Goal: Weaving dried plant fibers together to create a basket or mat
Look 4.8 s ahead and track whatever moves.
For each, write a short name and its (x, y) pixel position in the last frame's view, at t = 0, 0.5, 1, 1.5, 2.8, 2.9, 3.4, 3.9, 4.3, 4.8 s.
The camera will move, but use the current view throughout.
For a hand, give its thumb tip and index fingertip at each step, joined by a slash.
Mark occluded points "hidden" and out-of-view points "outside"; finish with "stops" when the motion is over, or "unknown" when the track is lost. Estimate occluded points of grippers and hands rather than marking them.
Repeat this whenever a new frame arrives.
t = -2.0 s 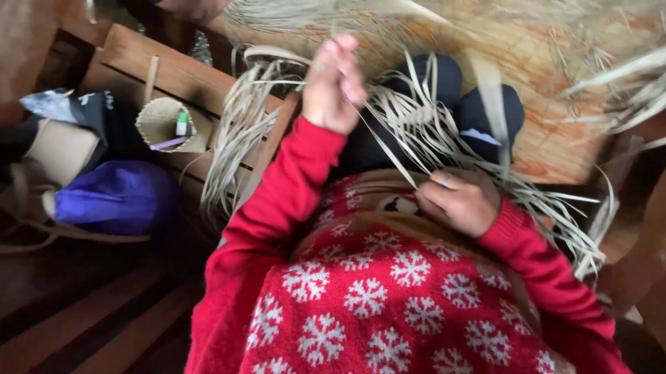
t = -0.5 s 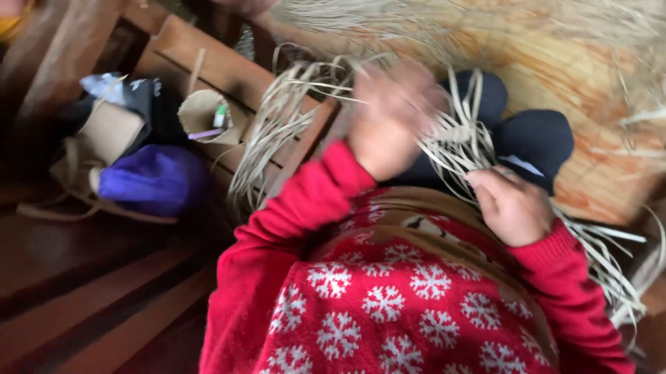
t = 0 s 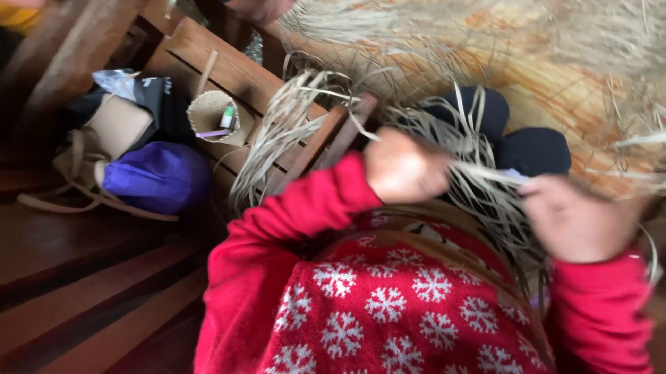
partly woven bunch of palm strips: (458, 143) (458, 143) (462, 148) (462, 150) (446, 141) (448, 142) (448, 151) (445, 161) (442, 154) (434, 155)
single long palm strip: (481, 172) (469, 158) (393, 111) (403, 102) hidden hidden hidden hidden hidden hidden
left hand: (445, 169)/(435, 168) (441, 160)/(439, 162) (363, 91)/(353, 87) (352, 94)/(366, 94) (445, 134)/(438, 130) (454, 139)/(443, 136) (452, 150)/(428, 148) (440, 158)/(415, 159) (449, 155)/(431, 154) (431, 160)/(435, 153)
right hand: (536, 196)/(528, 189) (501, 168)/(502, 148) (479, 171)/(476, 181) (494, 171)/(487, 177) (458, 146)/(460, 146) (460, 142)/(462, 144) (455, 148)/(457, 153) (559, 141)/(551, 138) (450, 157)/(447, 140) (438, 157)/(448, 120)

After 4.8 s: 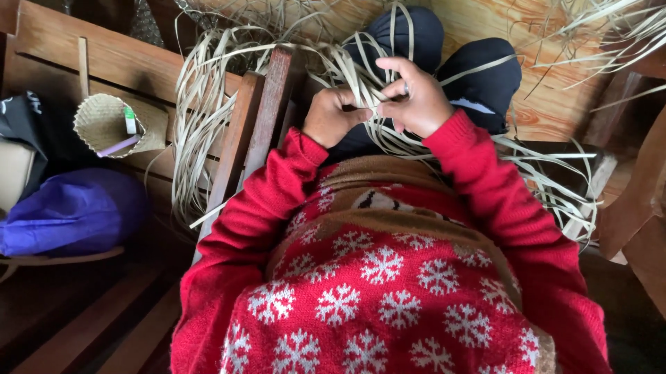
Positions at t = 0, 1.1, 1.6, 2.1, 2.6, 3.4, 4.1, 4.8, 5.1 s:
partly woven bunch of palm strips: (375, 108) (381, 107) (382, 102) (377, 103) (375, 109) (378, 103) (378, 103) (387, 100) (392, 97)
left hand: (373, 114)/(375, 105) (377, 110)/(373, 107) (380, 108)/(377, 108) (379, 103)/(375, 102) (368, 119)/(368, 111) (375, 102)/(375, 99) (372, 111)/(374, 105) (363, 94)/(386, 87) (371, 101)/(381, 93)
right hand: (379, 110)/(380, 63) (388, 93)/(382, 88) (383, 104)/(383, 101) (384, 102)/(382, 99) (384, 104)/(383, 103) (384, 106)/(388, 107) (377, 105)/(384, 109) (385, 106)/(383, 103) (390, 105)/(395, 107)

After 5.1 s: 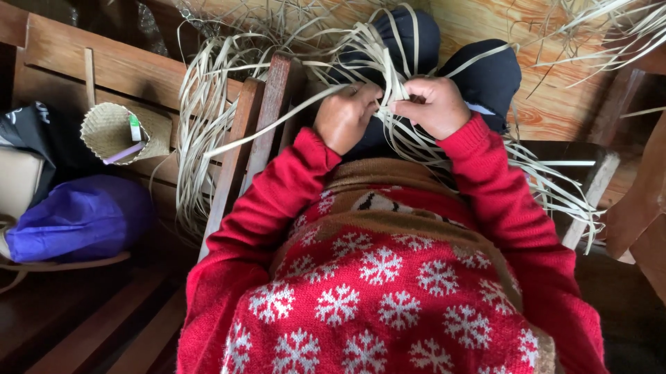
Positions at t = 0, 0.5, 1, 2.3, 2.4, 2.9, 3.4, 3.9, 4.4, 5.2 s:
partly woven bunch of palm strips: (391, 99) (394, 98) (394, 95) (402, 104) (403, 101) (405, 101) (400, 103) (401, 98) (400, 97) (402, 105)
left hand: (370, 103)/(380, 94) (387, 107)/(387, 101) (388, 107)/(388, 102) (392, 113)/(395, 104) (391, 112)/(395, 102) (392, 113)/(396, 104) (392, 108)/(402, 104) (396, 111)/(394, 106) (392, 104)/(392, 106) (396, 108)/(394, 111)
right hand: (389, 107)/(394, 109) (387, 101)/(397, 104) (393, 99)/(393, 100) (397, 118)/(401, 122) (396, 135)/(401, 135) (401, 138)/(409, 135) (395, 123)/(404, 129) (396, 111)/(394, 105) (412, 91)/(416, 97) (399, 136)/(406, 126)

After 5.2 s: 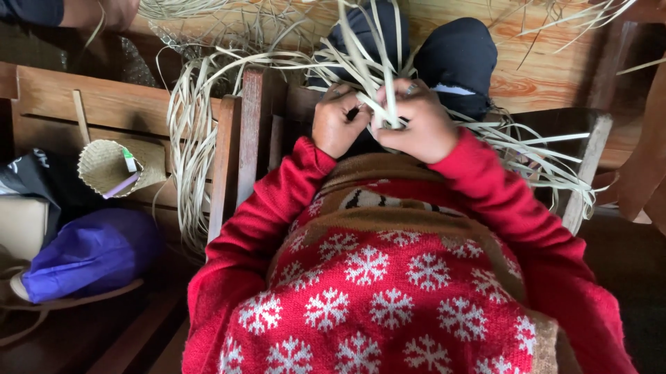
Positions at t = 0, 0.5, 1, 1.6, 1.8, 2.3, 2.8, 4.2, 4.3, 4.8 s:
partly woven bunch of palm strips: (376, 99) (376, 97) (381, 94) (382, 93) (385, 89) (381, 87) (380, 86) (384, 91) (382, 86) (379, 83)
left hand: (370, 103)/(369, 106) (368, 97)/(372, 91) (372, 94)/(371, 95) (369, 94)/(368, 96) (365, 99)/(370, 102) (377, 95)/(378, 91) (375, 100)/(378, 84) (376, 94)/(374, 93) stops
right hand: (377, 130)/(383, 119) (381, 78)/(386, 79) (377, 105)/(391, 101) (380, 121)/(381, 119) (386, 90)/(381, 94) (388, 83)/(394, 85) (377, 81)/(385, 86) (393, 77)/(402, 78) (389, 72)/(400, 74) (380, 83)/(388, 88)

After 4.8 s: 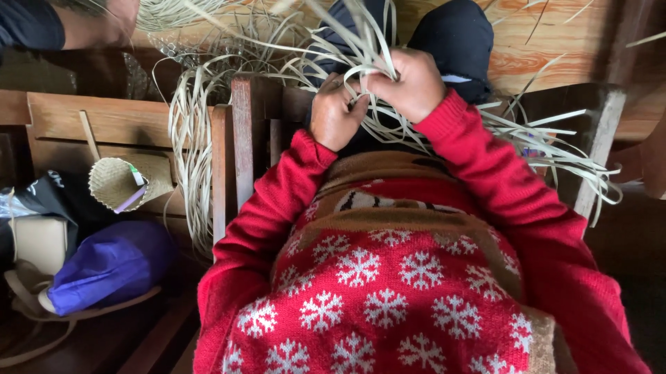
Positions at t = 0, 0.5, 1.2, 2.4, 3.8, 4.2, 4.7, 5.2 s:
partly woven bunch of palm strips: (367, 79) (369, 94) (379, 92) (372, 86) (369, 82) (370, 85) (367, 78) (363, 78)
left hand: (364, 93)/(366, 89) (359, 97)/(366, 91) (359, 92)/(370, 95) (361, 93)/(362, 85) (364, 81)/(368, 83) (361, 81)/(364, 90) (360, 80)/(367, 86) (372, 101)/(376, 90)
right hand: (368, 79)/(376, 84) (373, 116)/(370, 109) (373, 65)/(374, 68) (371, 94)/(397, 98) (376, 95)/(378, 95) (375, 103)/(385, 109) (373, 88)/(375, 94) (365, 79)/(365, 85)

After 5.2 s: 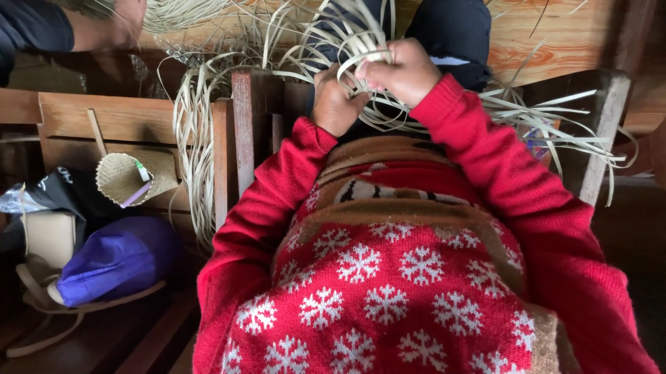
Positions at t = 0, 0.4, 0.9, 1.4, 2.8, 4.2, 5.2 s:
partly woven bunch of palm strips: (360, 71) (360, 72) (364, 77) (366, 81) (360, 79) (356, 83) (356, 89)
left hand: (370, 94)/(374, 82) (372, 94)/(370, 86) (355, 87)/(361, 87) (362, 89)/(362, 86) (368, 99)/(361, 87) (355, 95)/(356, 90) (354, 95)/(359, 90)
right hand: (361, 70)/(361, 76) (362, 73)/(361, 75) (368, 101)/(377, 109) (366, 92)/(371, 103) (360, 74)/(360, 67) (364, 75)/(367, 70) (359, 105)/(365, 99)

